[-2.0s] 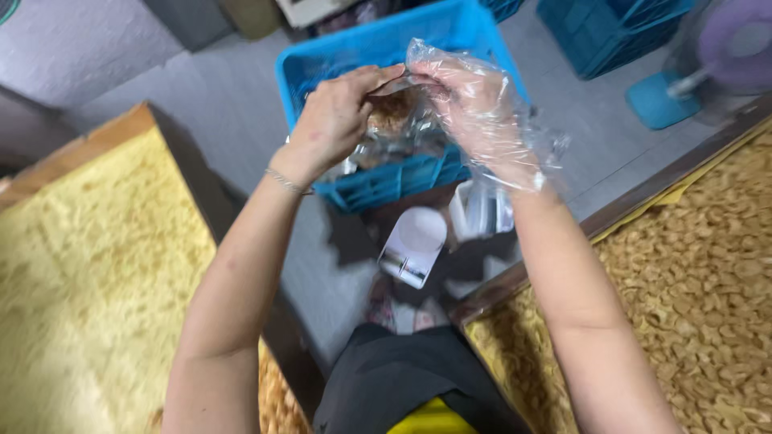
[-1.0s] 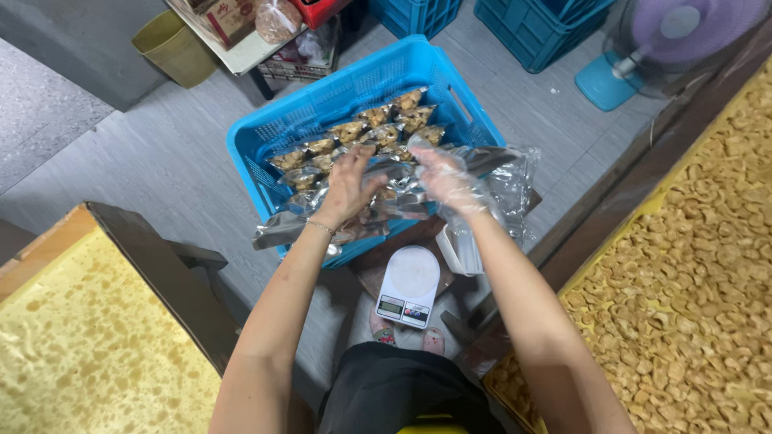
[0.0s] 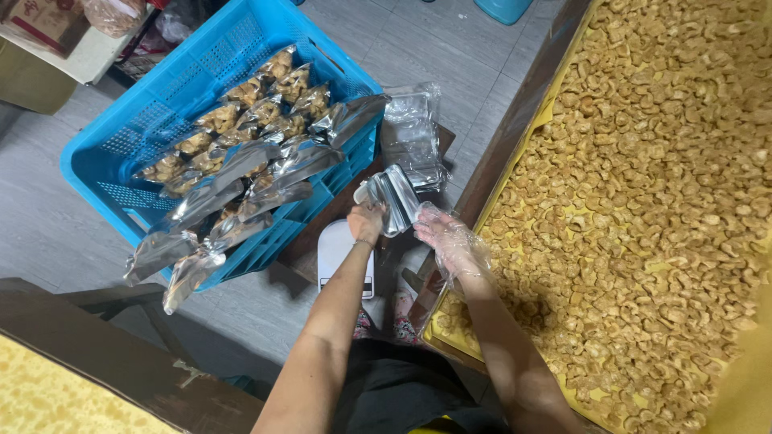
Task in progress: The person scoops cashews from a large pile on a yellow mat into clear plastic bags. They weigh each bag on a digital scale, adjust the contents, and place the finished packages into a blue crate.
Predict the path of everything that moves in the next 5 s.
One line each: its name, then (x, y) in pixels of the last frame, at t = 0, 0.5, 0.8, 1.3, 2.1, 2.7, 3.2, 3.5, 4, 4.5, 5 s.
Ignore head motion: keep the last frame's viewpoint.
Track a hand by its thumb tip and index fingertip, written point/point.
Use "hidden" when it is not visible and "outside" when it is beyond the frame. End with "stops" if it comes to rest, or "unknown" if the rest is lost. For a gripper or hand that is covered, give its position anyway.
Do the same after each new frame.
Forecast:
clear and silver zip pouch: (379, 200) (351, 203) (328, 218) (274, 344) outside outside outside outside outside outside outside
left hand: (384, 204)/(375, 203) (355, 215)/(357, 212) (334, 239)/(329, 240) (297, 355)/(297, 361) outside outside outside outside outside outside outside
right hand: (430, 215)/(423, 211) (423, 211)/(417, 203) (378, 211)/(369, 208) (293, 336)/(294, 337) outside outside outside outside outside outside outside

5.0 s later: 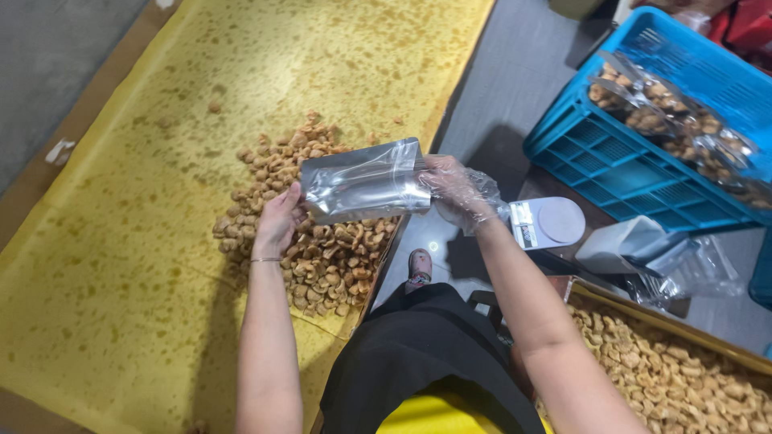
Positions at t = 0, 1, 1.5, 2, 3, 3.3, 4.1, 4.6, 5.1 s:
clear and silver zip pouch: (364, 182) (260, 160) (254, 177) (260, 175) (295, 148) (296, 151) (280, 171) (266, 198) (266, 195)
left hand: (296, 185)/(309, 191) (258, 178)/(233, 146) (257, 196)/(229, 175) (263, 190)/(241, 170) (311, 160)/(271, 146) (311, 161)/(271, 146) (276, 184)/(261, 166) (263, 213)/(245, 194) (269, 210)/(241, 188)
right hand: (414, 175)/(403, 166) (319, 150)/(314, 115) (326, 187)/(305, 161) (325, 184)/(318, 183) (285, 107)/(271, 90) (284, 116)/(273, 89) (306, 123)/(302, 126) (356, 195)/(314, 181) (358, 205)/(333, 204)

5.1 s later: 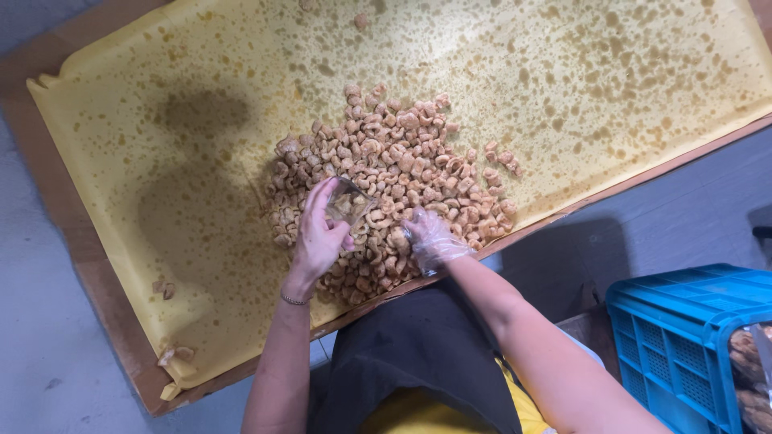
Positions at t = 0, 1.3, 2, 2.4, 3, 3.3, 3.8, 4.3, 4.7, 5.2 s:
clear and silver zip pouch: (349, 205) (413, 194) (415, 198) (399, 196) (418, 191) (421, 193) (420, 185) (410, 185) (413, 181) (401, 191)
left hand: (341, 224)/(332, 179) (395, 202)/(403, 170) (398, 209)/(406, 176) (388, 214)/(392, 173) (412, 214)/(407, 173) (407, 210)/(412, 169) (402, 201)/(413, 170) (397, 194)/(405, 162) (399, 195)/(408, 156) (387, 203)/(397, 171)
right hand: (425, 245)/(404, 223) (470, 147)/(461, 127) (483, 190)/(494, 187) (459, 170)/(446, 180) (445, 158)/(436, 154) (488, 131)/(484, 144) (529, 146)/(536, 143) (436, 171)/(447, 157) (466, 138)/(465, 126) (431, 155)/(433, 139)

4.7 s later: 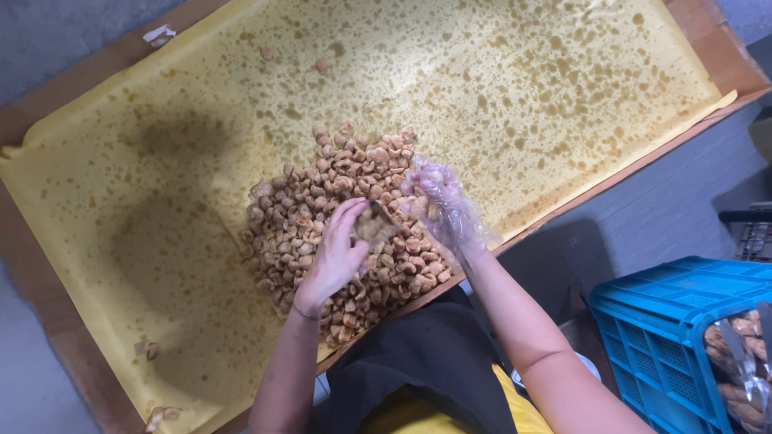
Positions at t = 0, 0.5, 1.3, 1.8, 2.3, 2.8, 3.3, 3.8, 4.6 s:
clear and silver zip pouch: (375, 227) (365, 237) (346, 240) (401, 244) (591, 351) (721, 432) (692, 424) outside outside
left hand: (362, 244)/(367, 203) (352, 251)/(359, 218) (331, 259)/(339, 224) (376, 256)/(393, 224) (575, 348)/(606, 340) (710, 409)/(751, 429) (689, 410)/(713, 427) outside outside
right hand: (421, 180)/(420, 167) (386, 204)/(388, 187) (394, 194)/(400, 183) (460, 219)/(466, 210) (623, 358)/(628, 352) outside outside outside outside

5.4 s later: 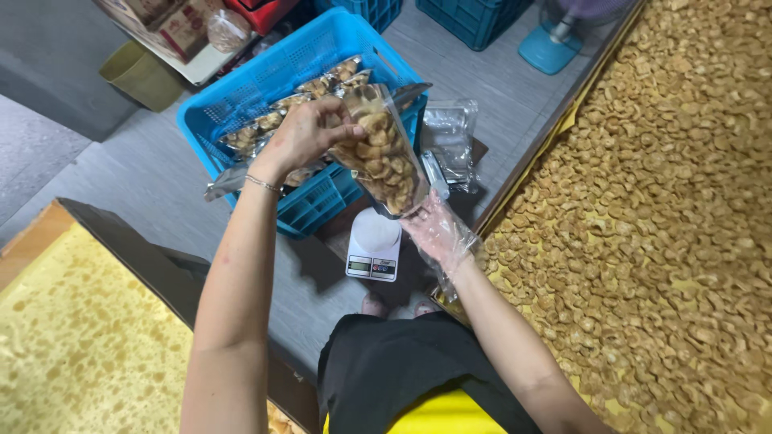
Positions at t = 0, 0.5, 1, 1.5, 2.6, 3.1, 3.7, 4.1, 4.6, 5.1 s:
clear and silver zip pouch: (379, 152) (305, 176) (208, 342) outside (199, 429) outside outside outside outside outside
left hand: (361, 130)/(345, 127) (280, 145)/(270, 148) (130, 372)/(138, 337) outside outside outside outside outside outside outside
right hand: (432, 187)/(409, 185) (363, 198)/(344, 193) (269, 311)/(256, 322) (232, 407)/(225, 420) (224, 399)/(217, 411) (219, 400)/(213, 411) (213, 425)/outside outside outside outside

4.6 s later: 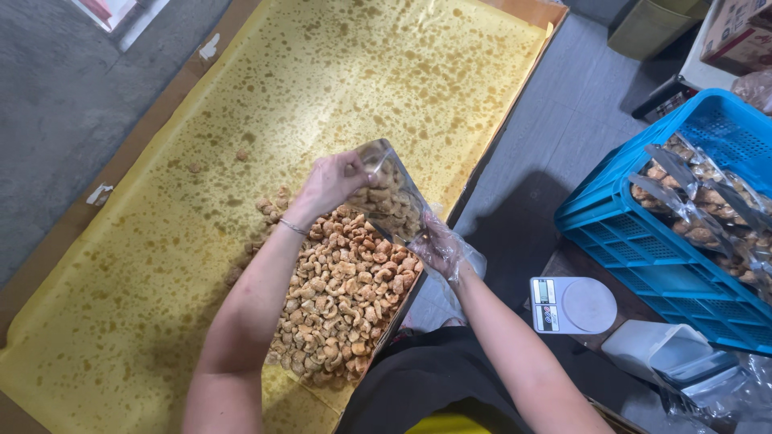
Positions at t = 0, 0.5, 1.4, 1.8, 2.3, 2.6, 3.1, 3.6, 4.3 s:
clear and silver zip pouch: (387, 193) (376, 193) (393, 254) (412, 300) (425, 302) (432, 294) (439, 299) (439, 300) (474, 305)
left hand: (375, 178)/(361, 181) (357, 170)/(361, 169) (378, 212)/(369, 211) (401, 246)/(399, 239) (404, 242)/(414, 229) (417, 235)/(419, 227) (449, 245)/(439, 243) (465, 250)/(453, 247) (508, 252)/(498, 250)
right hand: (427, 212)/(412, 207) (423, 215)/(409, 213) (437, 216)/(428, 214) (413, 245)/(411, 234) (425, 249)/(424, 236) (455, 235)/(447, 235) (470, 240)/(463, 237) (471, 244)/(466, 245) (522, 252)/(515, 251)

